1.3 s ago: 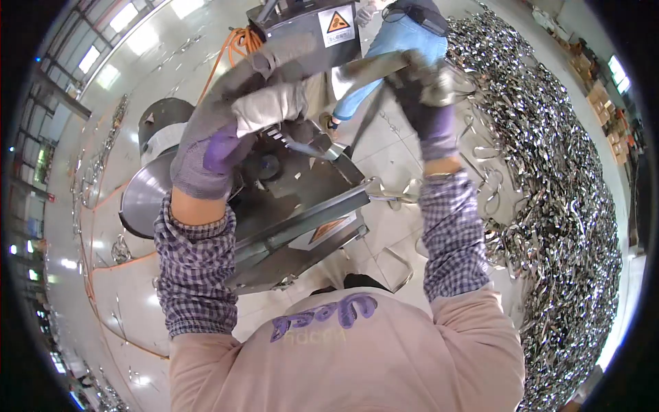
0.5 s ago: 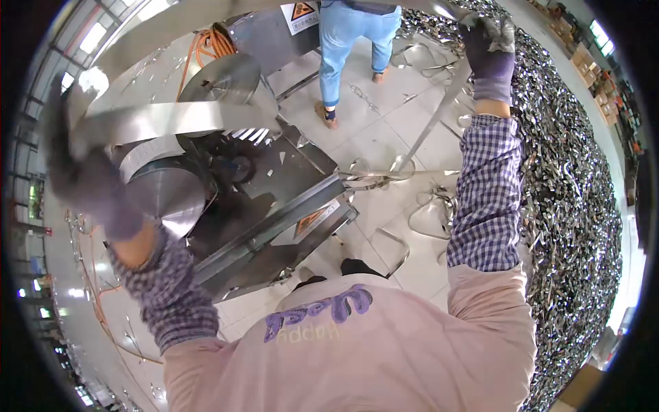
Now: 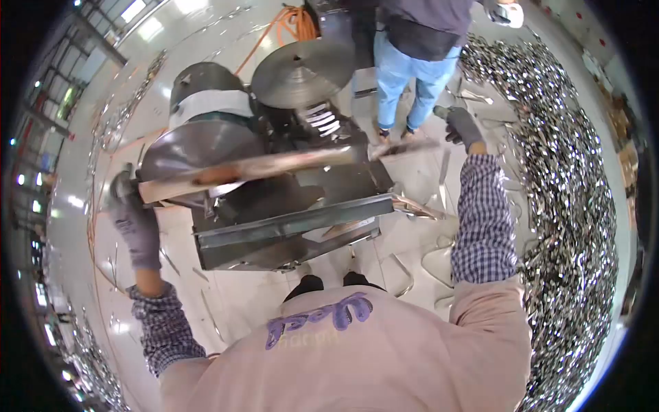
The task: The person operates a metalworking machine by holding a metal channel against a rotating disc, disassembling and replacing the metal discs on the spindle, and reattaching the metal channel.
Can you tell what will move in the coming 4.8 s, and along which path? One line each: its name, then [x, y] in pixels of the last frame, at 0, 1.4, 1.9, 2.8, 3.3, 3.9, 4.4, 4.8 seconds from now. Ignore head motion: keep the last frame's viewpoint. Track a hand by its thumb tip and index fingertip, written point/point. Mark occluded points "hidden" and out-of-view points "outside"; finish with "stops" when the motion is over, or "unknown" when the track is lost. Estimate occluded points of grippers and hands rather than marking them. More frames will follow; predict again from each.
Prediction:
thin shiny metal strip: [273, 165] [245, 224] [244, 234] [214, 187] [214, 168] [201, 164] [266, 175] [284, 139]
purple-grey work glove: [134, 216] [208, 258] [216, 269] [193, 247] [186, 224] [182, 216] [180, 208] [194, 208]
left hand: [131, 194]/[126, 164] [210, 230]/[202, 216] [225, 245]/[215, 226] [182, 215]/[197, 201] [188, 185]/[214, 172] [181, 179]/[203, 170] [191, 173]/[211, 174] [198, 170]/[209, 163]
right hand: [440, 107]/[442, 118] [242, 233]/[230, 221] [256, 241]/[246, 231] [221, 194]/[216, 194] [220, 168]/[217, 162] [214, 189]/[203, 175] [223, 190]/[220, 180] [385, 114]/[382, 102]

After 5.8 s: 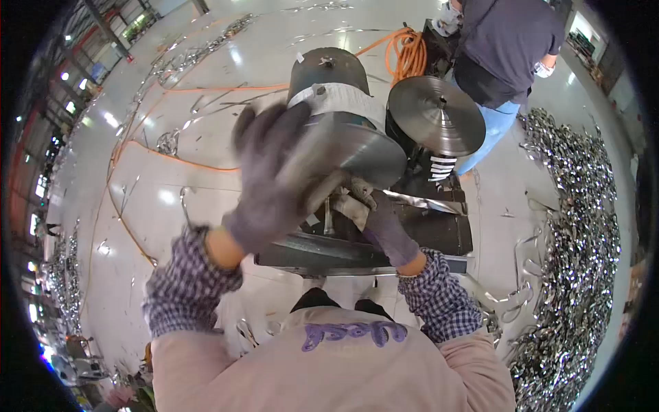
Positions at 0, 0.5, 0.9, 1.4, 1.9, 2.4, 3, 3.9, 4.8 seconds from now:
thin shiny metal strip: [417, 201] [402, 197] [402, 201] [385, 199] hidden hidden hidden [375, 188] [419, 212]
long dark metal channel: [345, 257] [348, 259] [304, 255] [260, 127] [388, 193] [369, 205] [375, 207] [382, 209] [369, 194]
purple-grey work glove: [273, 175] [290, 234] [219, 223] [223, 219] [250, 219] [261, 161] [276, 152] stops
left hand: [331, 167]/[332, 123] [319, 240]/[326, 220] [239, 224]/[247, 212] [236, 203]/[242, 190] [275, 218]/[282, 205] [274, 156]/[275, 148] [290, 139]/[290, 130] stops
right hand: [338, 202]/[333, 182] [327, 215]/[340, 182] [335, 222]/[346, 187] [330, 228]/[344, 179] [342, 244]/[357, 198] [335, 223]/[348, 200] [337, 216]/[356, 193] [347, 210]/[395, 197] [296, 231]/[320, 201]

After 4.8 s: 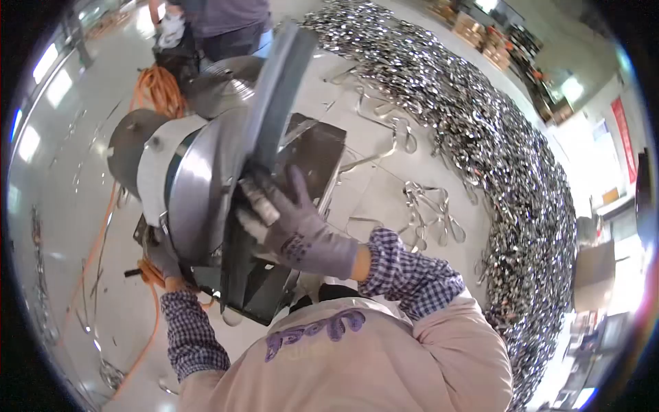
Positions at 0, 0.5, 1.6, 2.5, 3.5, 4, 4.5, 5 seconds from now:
long dark metal channel: [257, 170] [252, 171] [244, 161] [245, 167] [251, 179] [262, 190] [269, 187] [265, 184]
purple-grey work glove: [162, 252] [158, 251] hidden hidden [161, 254] [212, 321] stops
left hand: [162, 232]/[153, 227] [150, 253]/[149, 249] [152, 236]/[147, 235] [153, 243]/[149, 241] [155, 232]/[148, 229] [227, 307]/[220, 298] stops
right hand: [255, 252]/[241, 211] [258, 254]/[243, 217] [260, 238]/[245, 216] [256, 252]/[244, 217] stops

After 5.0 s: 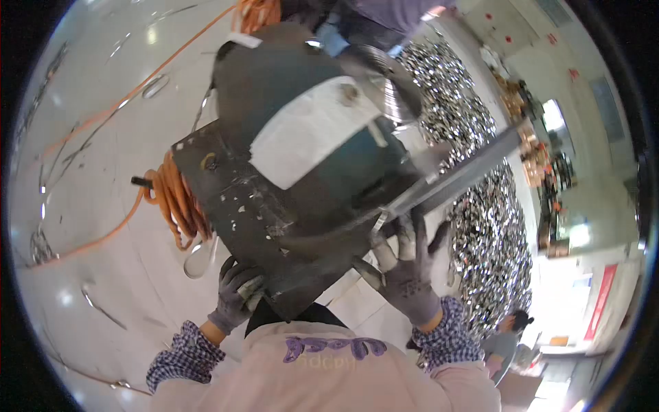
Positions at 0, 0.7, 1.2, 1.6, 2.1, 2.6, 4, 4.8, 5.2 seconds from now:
long dark metal channel: [402, 208] [419, 212] [427, 206] [432, 206] [420, 203] [418, 196] [416, 199] [415, 196] [412, 195]
purple-grey work glove: [237, 294] [347, 342] [379, 325] [368, 347] [350, 328] [360, 333] [327, 330] [320, 311] [325, 309]
left hand: [261, 291]/[263, 279] [362, 332]/[365, 300] [390, 311]/[399, 283] [396, 340]/[399, 297] [384, 322]/[392, 284] [378, 324]/[384, 284] [360, 316]/[366, 291] [360, 293]/[369, 270] [358, 293]/[356, 268]
right hand: [362, 262]/[372, 231] [370, 282]/[380, 241] [388, 279]/[387, 256] [379, 265]/[374, 245] [384, 265]/[386, 239] [388, 247]/[372, 217] [382, 268]/[380, 253] [387, 275]/[386, 271] [382, 269]/[391, 260]

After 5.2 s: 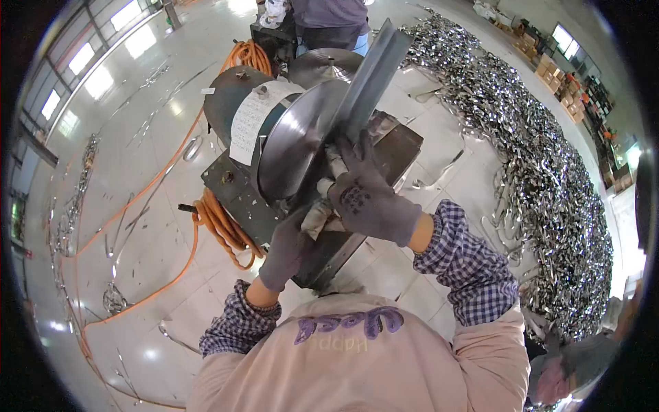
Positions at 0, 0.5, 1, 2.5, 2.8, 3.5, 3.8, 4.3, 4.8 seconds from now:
purple-grey work glove: [293, 245] [279, 259] [222, 240] [187, 206] [337, 242] [448, 185] [428, 209] [420, 220] [418, 224]
left hand: [319, 227]/[316, 208] [311, 248]/[318, 216] [229, 221]/[227, 208] [175, 173]/[195, 159] [353, 232]/[355, 210] [308, 198]/[353, 162] outside/[353, 402] outside outside/[495, 343]
right hand: [334, 202]/[343, 193] [338, 203]/[335, 195] [330, 217]/[337, 193] [325, 207]/[325, 174] [366, 238]/[375, 167] [468, 159]/[469, 151] [435, 179]/[434, 173] [424, 191]/[424, 185] [422, 196]/[423, 189]

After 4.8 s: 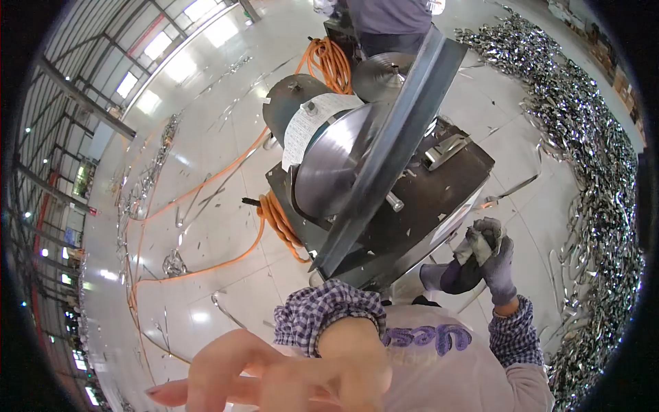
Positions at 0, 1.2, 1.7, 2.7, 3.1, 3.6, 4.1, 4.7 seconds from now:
purple-grey work glove: [460, 266] [479, 266] [474, 270] [476, 273] [473, 272] [480, 269] [479, 275] [488, 258]
left hand: outside [395, 216]/[413, 156] outside outside/[487, 216] [382, 389]/[380, 261] [414, 248]/[447, 136] [445, 190]/[465, 156] [501, 399]/[535, 388]
right hand: [472, 236]/[475, 228] [494, 238]/[498, 229] [489, 243]/[491, 235] [486, 248]/[489, 238] stops

